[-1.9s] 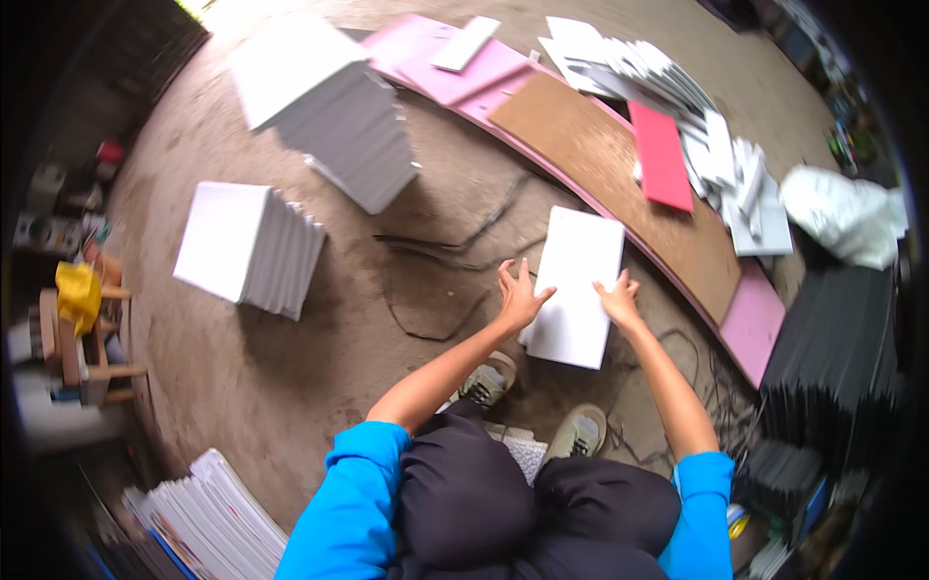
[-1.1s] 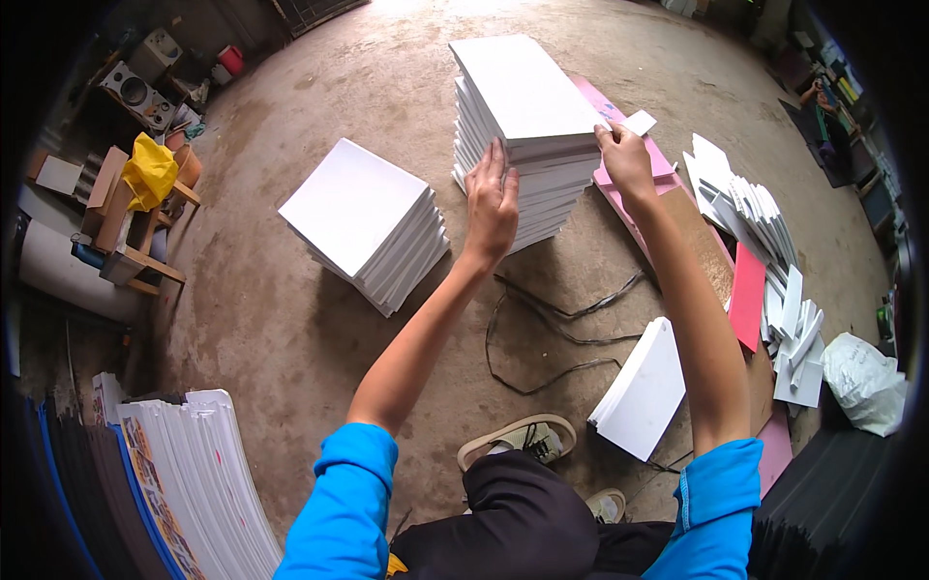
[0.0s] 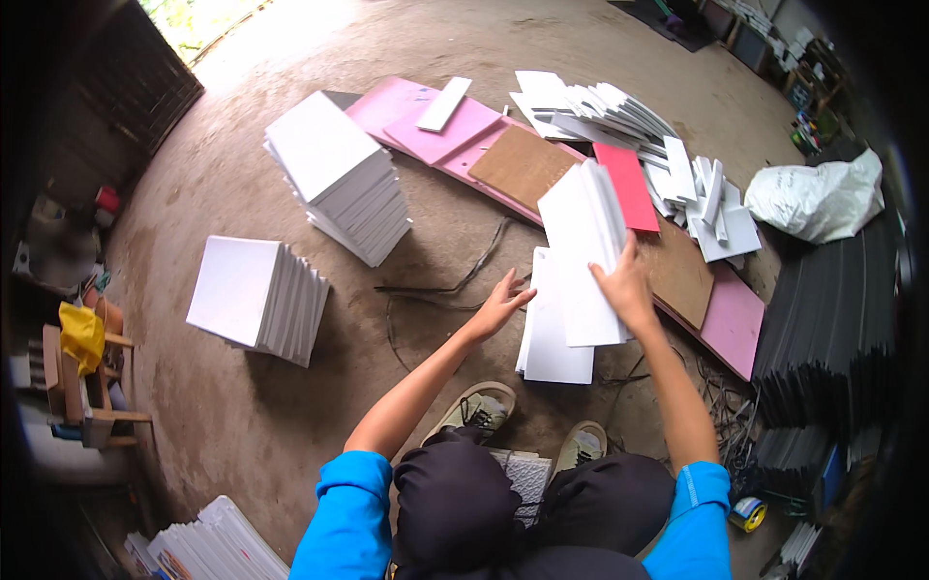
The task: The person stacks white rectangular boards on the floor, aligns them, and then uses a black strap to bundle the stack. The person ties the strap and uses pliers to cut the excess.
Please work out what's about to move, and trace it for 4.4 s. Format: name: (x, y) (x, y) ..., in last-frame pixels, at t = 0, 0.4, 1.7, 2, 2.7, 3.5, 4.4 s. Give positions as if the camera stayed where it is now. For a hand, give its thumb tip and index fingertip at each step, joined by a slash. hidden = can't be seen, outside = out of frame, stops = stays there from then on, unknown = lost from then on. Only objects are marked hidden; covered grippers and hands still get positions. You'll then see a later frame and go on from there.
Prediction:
bunch of white rectangular boards: (588, 254) (582, 281) (570, 309) (566, 305) (532, 323) (532, 323) hidden
bunch of white rectangular boards: (322, 145) (322, 145) (322, 145) (322, 145) (324, 147) (328, 155) (588, 307)
left hand: (535, 289)/(514, 268) (541, 289)/(510, 272) (553, 313)/(530, 289) (531, 296)/(505, 271) (326, 217)/(297, 200) (311, 228)/(298, 214) (575, 317)/(541, 278)
right hand: (594, 266)/(634, 231) (582, 297)/(620, 262) (585, 318)/(591, 314) (577, 296)/(604, 282) (383, 145)/(390, 139) (375, 150)/(386, 160) (613, 307)/(618, 298)

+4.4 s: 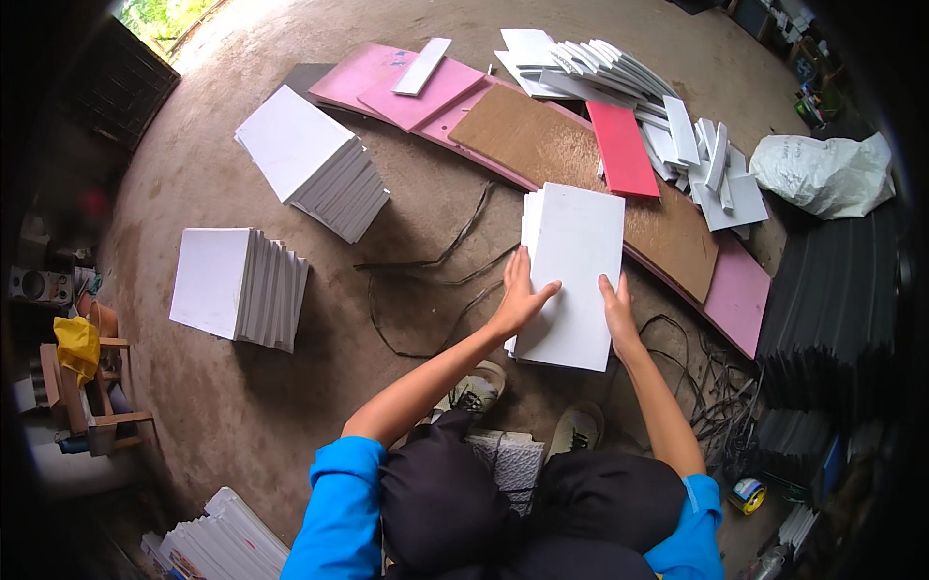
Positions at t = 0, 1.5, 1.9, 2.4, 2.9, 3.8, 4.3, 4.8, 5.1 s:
bunch of white rectangular boards: (572, 277) (552, 271) (552, 271) (552, 271) hidden hidden hidden hidden hidden
bunch of white rectangular boards: (295, 142) (273, 150) (274, 146) (427, 197) (572, 276) (534, 250) stops
bunch of white rectangular boards: hidden hidden hidden (290, 156) (290, 156) (288, 158) (290, 154) (294, 153) (349, 183)
left hand: (558, 288)/(520, 247) (309, 217)/(271, 203) (300, 212)/(275, 200) (434, 227)/(402, 187) (549, 269)/(517, 222) (321, 231)/(285, 217) (327, 220)/(288, 207) (309, 215)/(299, 213) (332, 210)/(361, 207)
right hand: (600, 276)/(606, 266) (349, 135)/(363, 121) (351, 126)/(367, 118) (515, 217)/(540, 191) (586, 279)/(611, 261) (359, 159)/(372, 137) (358, 144)/(372, 131) (357, 145)/(376, 129) (406, 189)/(430, 169)

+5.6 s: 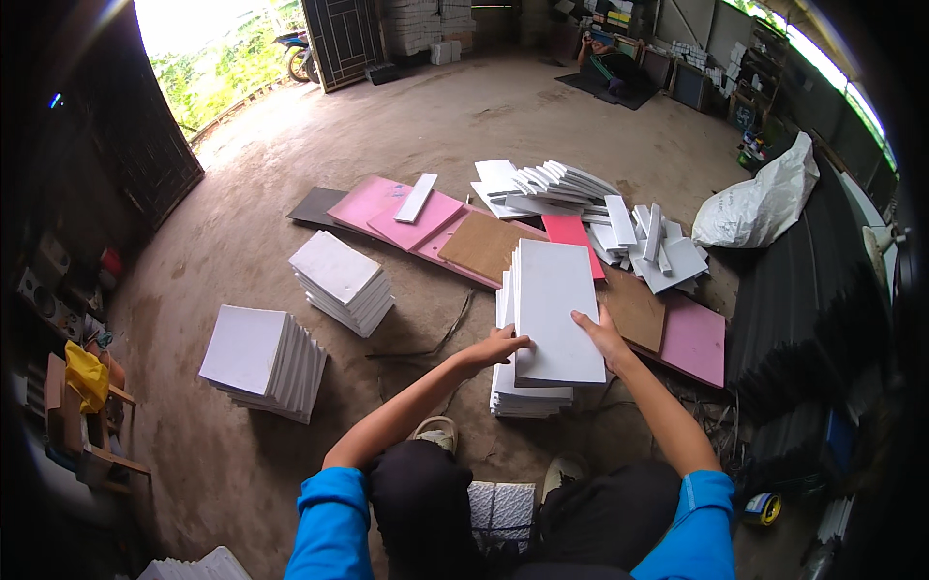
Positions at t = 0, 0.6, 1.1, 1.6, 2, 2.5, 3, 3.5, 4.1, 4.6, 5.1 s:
bunch of white rectangular boards: (557, 313) (539, 309) (539, 309) (539, 309) (539, 309) (539, 309) hidden hidden hidden hidden hidden
bunch of white rectangular boards: (335, 267) (335, 267) (338, 269) (340, 267) (340, 268) (426, 266) (556, 316) (560, 300) stops
left hand: (529, 340)/(523, 326) (416, 305)/(397, 297) (364, 325)/(339, 309) (363, 324)/(337, 310) (357, 318)/(338, 314) (414, 294)/(398, 275) (534, 329)/(508, 304) (380, 314)/(362, 306) (357, 324)/(333, 317) stops
right hand: (571, 314)/(581, 305) (462, 264)/(477, 244) (389, 271)/(396, 265) (387, 269)/(398, 265) (382, 270)/(395, 267) (474, 273)/(495, 261) (574, 318)/(588, 309) (406, 270)/(417, 248) (387, 276)/(390, 265) (387, 284)/(393, 274) (378, 285)/(390, 273)

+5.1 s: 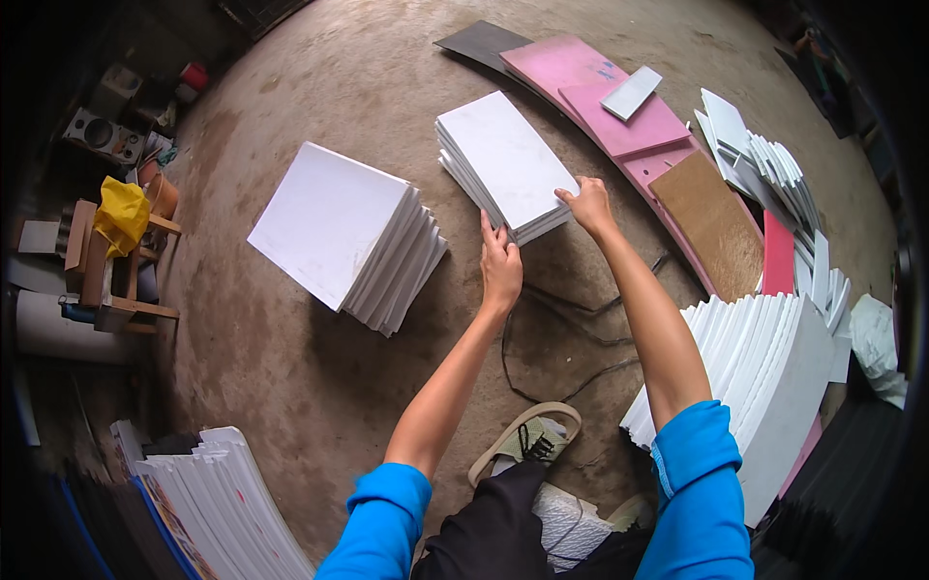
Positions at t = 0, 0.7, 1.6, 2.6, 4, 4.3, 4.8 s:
bunch of white rectangular boards: (508, 162) (546, 209) (793, 425) (800, 430) (800, 430) (800, 430) hidden
bunch of white rectangular boards: hidden (481, 146) (481, 146) (518, 178) (521, 182) (722, 180) (815, 415)
left hand: (510, 245)/(477, 212) (519, 211)/(524, 220) (789, 381)/(774, 303) (519, 261)/(491, 231) (498, 222)/(503, 222) (699, 299)/(669, 226) (806, 401)/(792, 323)
right hand: (556, 190)/(577, 179) (588, 240)/(594, 242) (796, 389)/(823, 376) (565, 208)/(582, 193) (562, 201)/(578, 201) (775, 195)/(795, 159) (830, 438)/(837, 412)

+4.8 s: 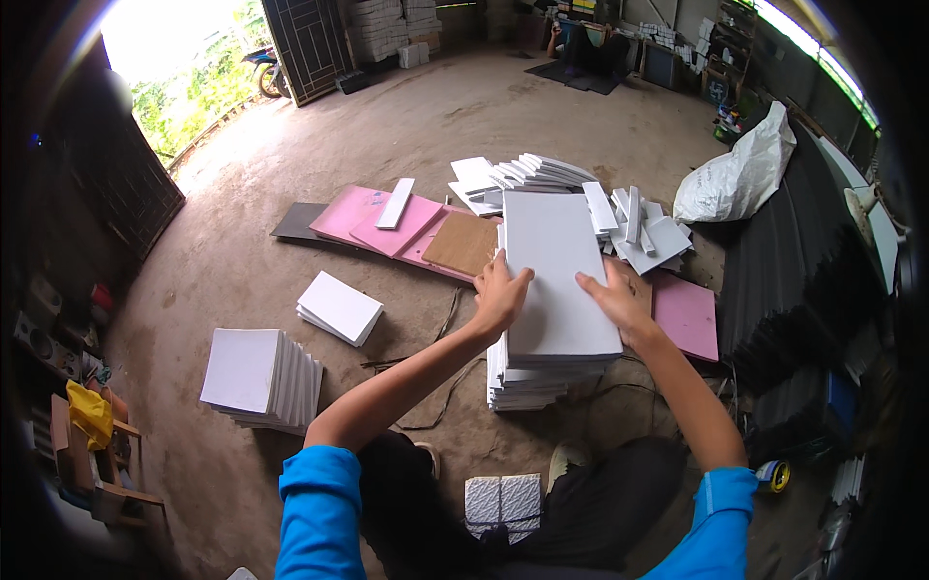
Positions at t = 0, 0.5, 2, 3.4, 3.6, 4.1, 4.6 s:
bunch of white rectangular boards: (341, 306) (341, 306) (343, 307) (547, 306) (544, 312) (554, 296) (556, 288)
left hand: (535, 277)/(493, 253) (427, 240)/(386, 225) (358, 335)/(333, 345) (531, 308)/(487, 300) (530, 313)/(485, 304) (508, 313)/(476, 296) (417, 330)/(408, 320)
right hand: (579, 273)/(594, 258) (409, 237)/(417, 198) (372, 304)/(380, 297) (574, 288)/(594, 282) (571, 306)/(591, 286) (537, 293)/(570, 240) (504, 331)/(541, 257)

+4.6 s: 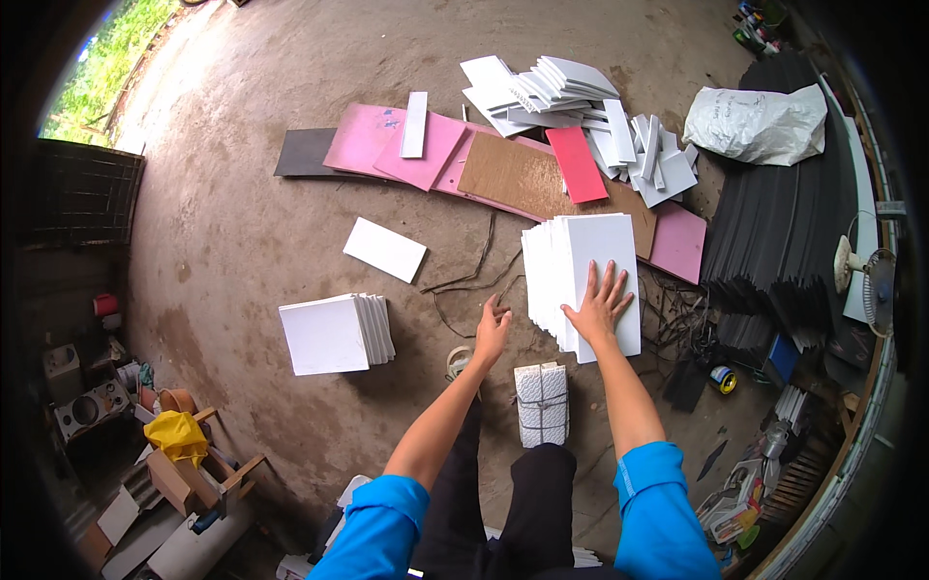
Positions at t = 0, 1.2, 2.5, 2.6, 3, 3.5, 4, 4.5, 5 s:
large stack of white rectangular boards: (584, 284) (603, 279) (559, 271) (540, 271) (524, 280) (531, 284) (530, 288) (531, 283) (531, 278)
bunch of white rectangular boards: (604, 286) (652, 280) (620, 331) (604, 327) (595, 313) (598, 307) (590, 306) (594, 315) (594, 315)
left hand: (508, 312)/(493, 294) (522, 276)/(516, 276) (470, 270)/(444, 263) (460, 275)/(430, 268) (477, 285)/(433, 269) (497, 292)/(454, 259) (506, 290)/(460, 262) (499, 287)/(462, 256) (466, 275)/(444, 258)
right hand: (566, 309)/(597, 263) (630, 304)/(652, 263) (635, 314)/(647, 284) (623, 302)/(629, 276) (593, 289)/(605, 275) (582, 300)/(616, 271) (576, 295)/(613, 271) (530, 289)/(550, 265) unknown

